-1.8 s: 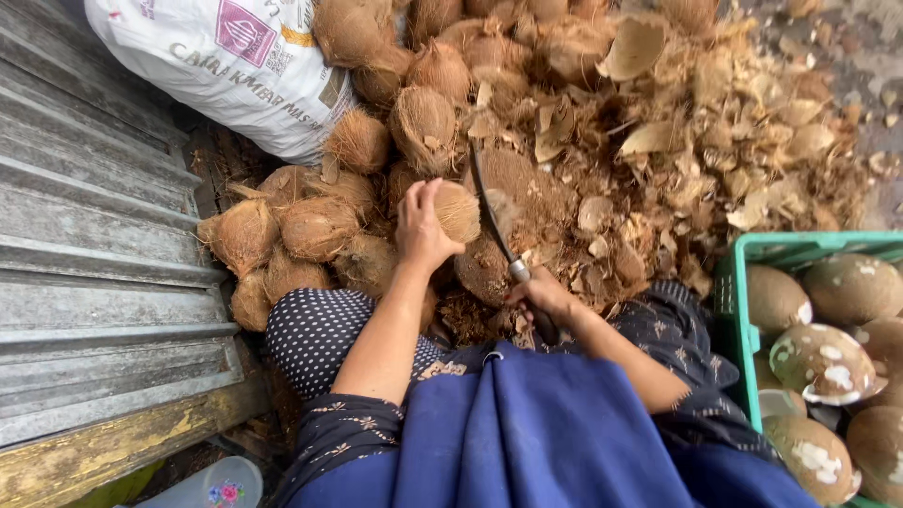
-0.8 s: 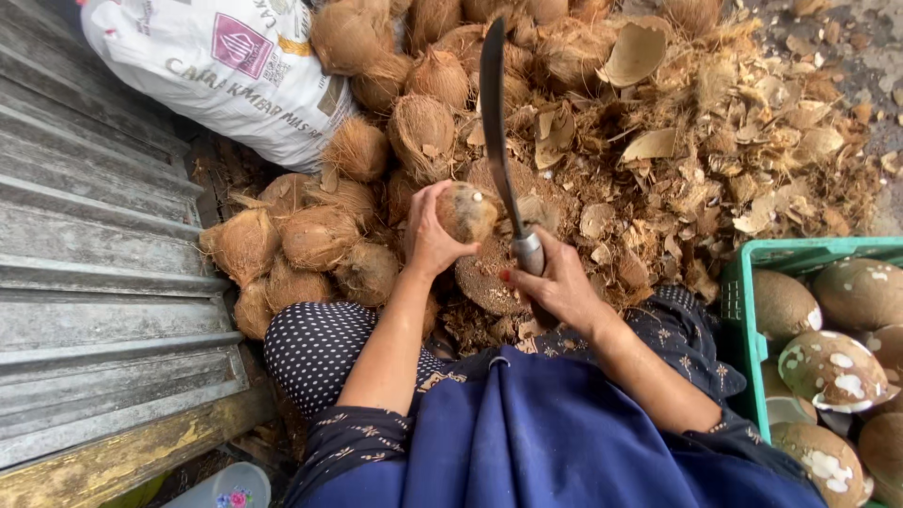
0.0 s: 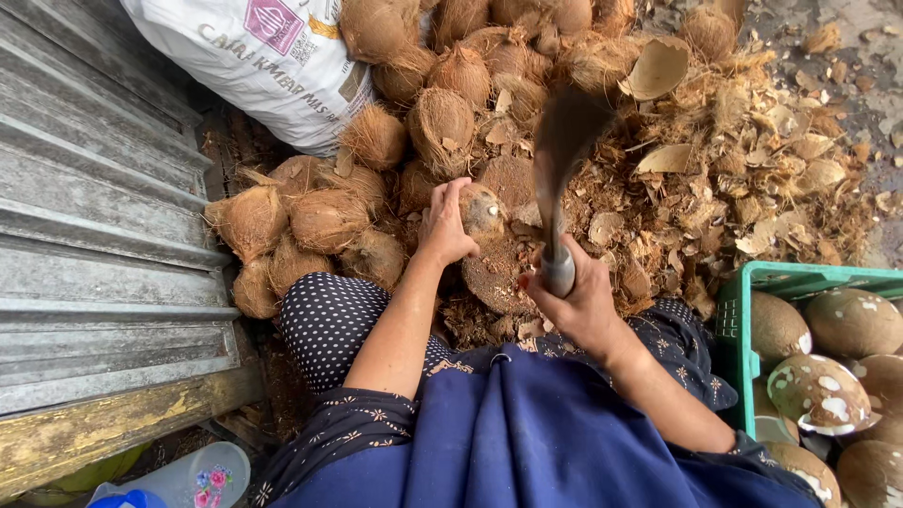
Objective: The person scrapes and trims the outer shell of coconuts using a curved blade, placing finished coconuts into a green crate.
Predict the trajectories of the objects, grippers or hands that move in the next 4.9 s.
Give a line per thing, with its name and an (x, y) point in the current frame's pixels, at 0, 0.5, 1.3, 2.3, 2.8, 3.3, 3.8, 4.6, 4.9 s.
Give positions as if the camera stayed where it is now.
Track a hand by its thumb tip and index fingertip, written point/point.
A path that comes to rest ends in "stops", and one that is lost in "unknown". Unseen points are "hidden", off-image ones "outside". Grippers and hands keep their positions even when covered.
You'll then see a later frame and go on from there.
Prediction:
small brown coconut: (476, 214) (474, 209) (472, 218) (451, 199) (442, 189) (450, 206) (461, 226) (471, 201) (471, 198)
curved blade knife: (552, 205) (557, 200) (506, 231) (521, 239) (541, 242) (510, 287) (523, 263) (537, 173) (511, 223)
left hand: (473, 262)/(470, 187) (485, 258)/(467, 187) (477, 255)/(463, 190) (472, 228)/(422, 174) (467, 220)/(412, 165) (474, 224)/(422, 180) (478, 230)/(432, 214) (489, 233)/(446, 178) (493, 229)/(448, 176)
right hand: (526, 291)/(537, 271) (515, 296)/(529, 290) (517, 306)/(524, 294) (509, 313)/(513, 303) (523, 328)/(534, 320) (515, 346)/(521, 338) (507, 334)/(513, 326) (531, 268)/(536, 249) (507, 285)/(511, 285)

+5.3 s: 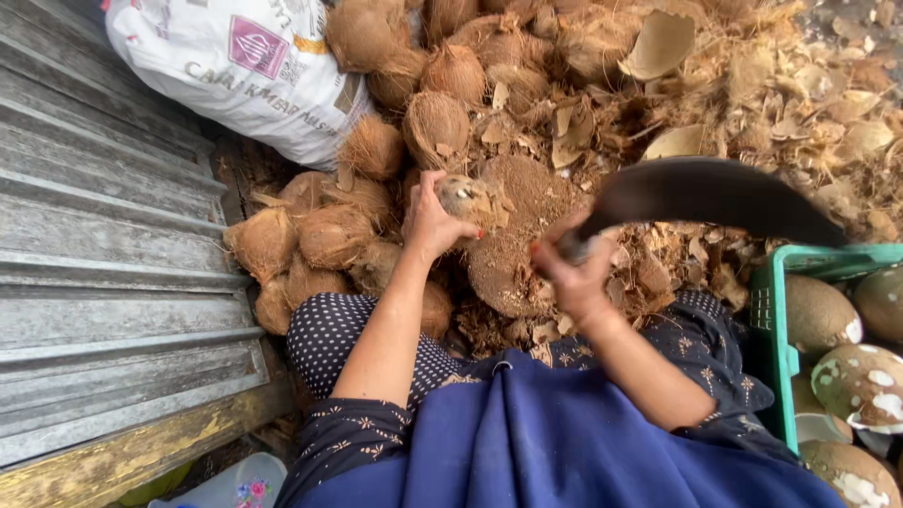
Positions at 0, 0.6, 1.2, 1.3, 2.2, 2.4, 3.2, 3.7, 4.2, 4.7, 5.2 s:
small brown coconut: (466, 206) (459, 208) (457, 214) (460, 218) (454, 212) (452, 211) (454, 211) (445, 211) (477, 217) (471, 215) (470, 216)
curved blade knife: (656, 195) (502, 231) (505, 219) (562, 159) (499, 212) (664, 160) (498, 199) (496, 231) (556, 165) (537, 185) (585, 162)
left hand: (475, 243)/(442, 182) (475, 249)/(448, 183) (469, 256)/(456, 187) (468, 259)/(456, 188) (460, 261)/(441, 186) (463, 260)/(443, 187) (475, 252)/(439, 189) (470, 254)/(429, 191) (492, 258)/(457, 189) (487, 261)/(455, 187) (482, 263)/(454, 187)
right hand: (521, 254)/(534, 254) (504, 287)/(508, 285) (510, 289)/(513, 287) (534, 256)/(539, 250) (502, 297)/(508, 289) (524, 249)/(538, 251) (501, 283)/(507, 273) (499, 308)/(504, 305) (541, 265)/(551, 256) (532, 290)/(538, 274) (547, 269)/(555, 266)

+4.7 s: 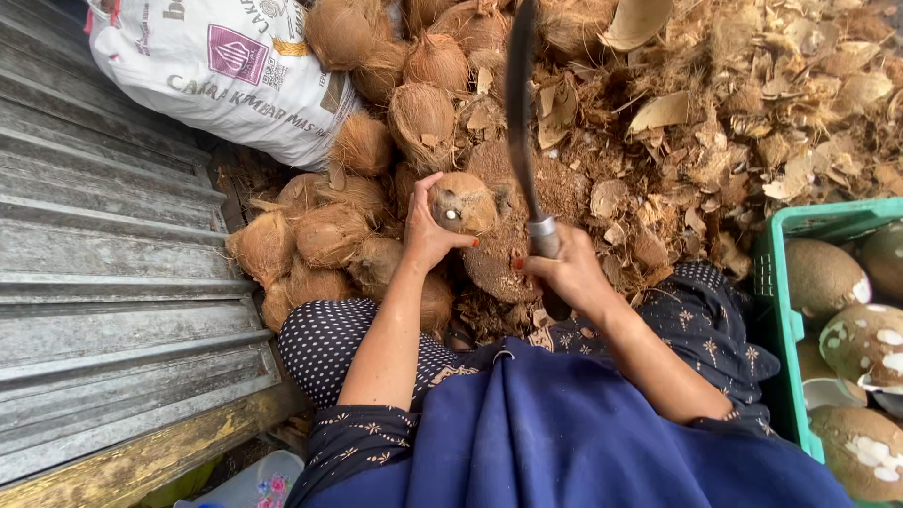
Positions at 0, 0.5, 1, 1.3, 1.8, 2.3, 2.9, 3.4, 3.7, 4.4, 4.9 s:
small brown coconut: (461, 205) (460, 206) (460, 215) (459, 213) (459, 215) (458, 214) (457, 219) (455, 218) (466, 215) (437, 213) (453, 208)
curved blade knife: (523, 169) (568, 142) (571, 151) (504, 237) (590, 158) (611, 175) (504, 243) (502, 245) (526, 216) (520, 246) (614, 131)
left hand: (480, 251)/(443, 178) (475, 252)/(443, 178) (473, 255)/(444, 176) (473, 258)/(447, 177) (482, 257)/(449, 182) (477, 258)/(452, 184) (477, 262)/(456, 186) (480, 258)/(450, 180) (485, 263)/(450, 186) (452, 216)/(406, 186) (483, 239)/(427, 173)
right hand: (526, 276)/(531, 260) (538, 254)/(545, 250) (531, 265)/(540, 256) (515, 303)/(515, 293) (519, 254)/(534, 245) (514, 259)/(525, 253) (511, 301)/(513, 288) (495, 309)/(502, 302) (521, 290)/(526, 279) (552, 312)/(554, 304) (593, 240)/(603, 227)

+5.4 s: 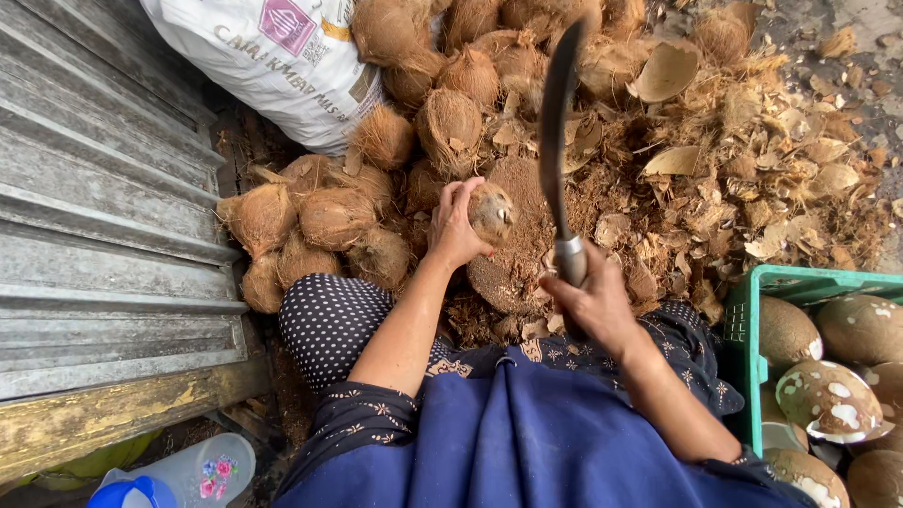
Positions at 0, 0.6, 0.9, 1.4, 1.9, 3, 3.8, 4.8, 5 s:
curved blade knife: (553, 183) (598, 171) (515, 216) (512, 222) (566, 174) (531, 226) (473, 214) (507, 216) (477, 223)
left hand: (493, 252)/(486, 176) (496, 247)/(478, 180) (499, 247)/(482, 181) (502, 245)/(477, 180) (499, 246)/(476, 183) (493, 252)/(478, 180) (494, 247)/(480, 180) (497, 250)/(485, 187) (502, 235)/(484, 179)
right hand: (542, 287)/(556, 269) (537, 279)/(552, 272) (526, 299)/(533, 284) (523, 299)/(529, 284) (545, 290)/(554, 271) (525, 295)/(533, 277) (505, 298)/(517, 282) (515, 291)/(521, 281) (512, 287)/(524, 279)

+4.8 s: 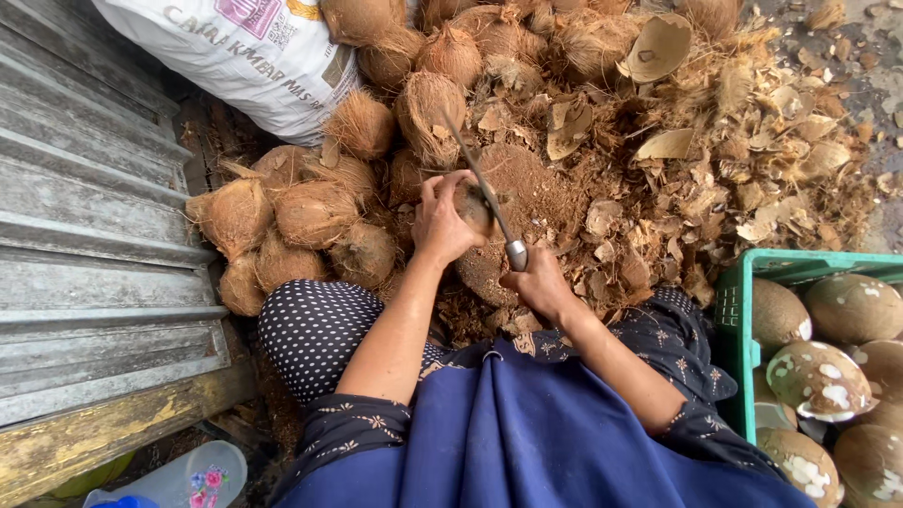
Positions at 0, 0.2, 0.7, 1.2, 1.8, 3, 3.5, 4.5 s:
small brown coconut: (471, 206) (472, 187) (460, 199) (467, 196) (462, 191) (461, 195) (465, 189) (467, 206)
curved blade knife: (494, 206) (463, 216) (520, 227) (504, 199) (503, 210) (513, 223) (508, 206) (516, 239)
left hand: (485, 241)/(470, 176) (489, 225)/(469, 168) (473, 241)/(451, 169) (489, 239)/(455, 173) (483, 234)/(453, 172) (483, 229)/(445, 171) (491, 232)/(454, 168) (495, 230)/(453, 172)
right hand: (505, 282)/(511, 272) (503, 280)/(514, 272) (523, 298)/(534, 293) (500, 273)/(507, 260) (504, 283)/(511, 276) (511, 280)/(518, 273) (510, 278)/(519, 261) (508, 293)/(514, 280)

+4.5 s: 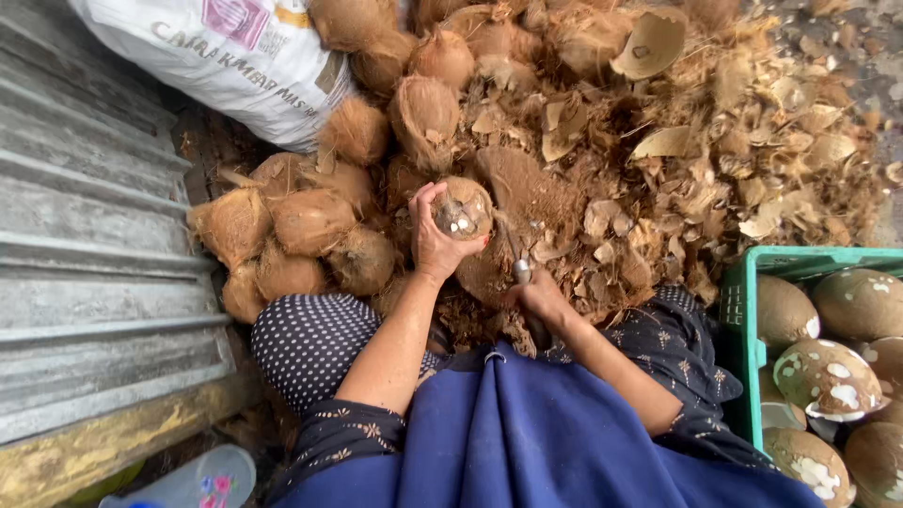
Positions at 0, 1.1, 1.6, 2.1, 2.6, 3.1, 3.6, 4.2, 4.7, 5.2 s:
curved blade knife: (512, 240) (505, 222) (504, 216) (516, 232) (513, 218) (510, 224) (508, 226) (511, 225) (507, 223) (494, 201)
left hand: (490, 232)/(446, 175) (496, 240)/(467, 188) (497, 240)/(463, 188) (489, 244)/(450, 181) (495, 242)/(464, 181) (501, 240)/(466, 183) (497, 241)/(458, 183) (500, 236)/(452, 177) (485, 239)/(452, 174) (500, 233)/(469, 176)

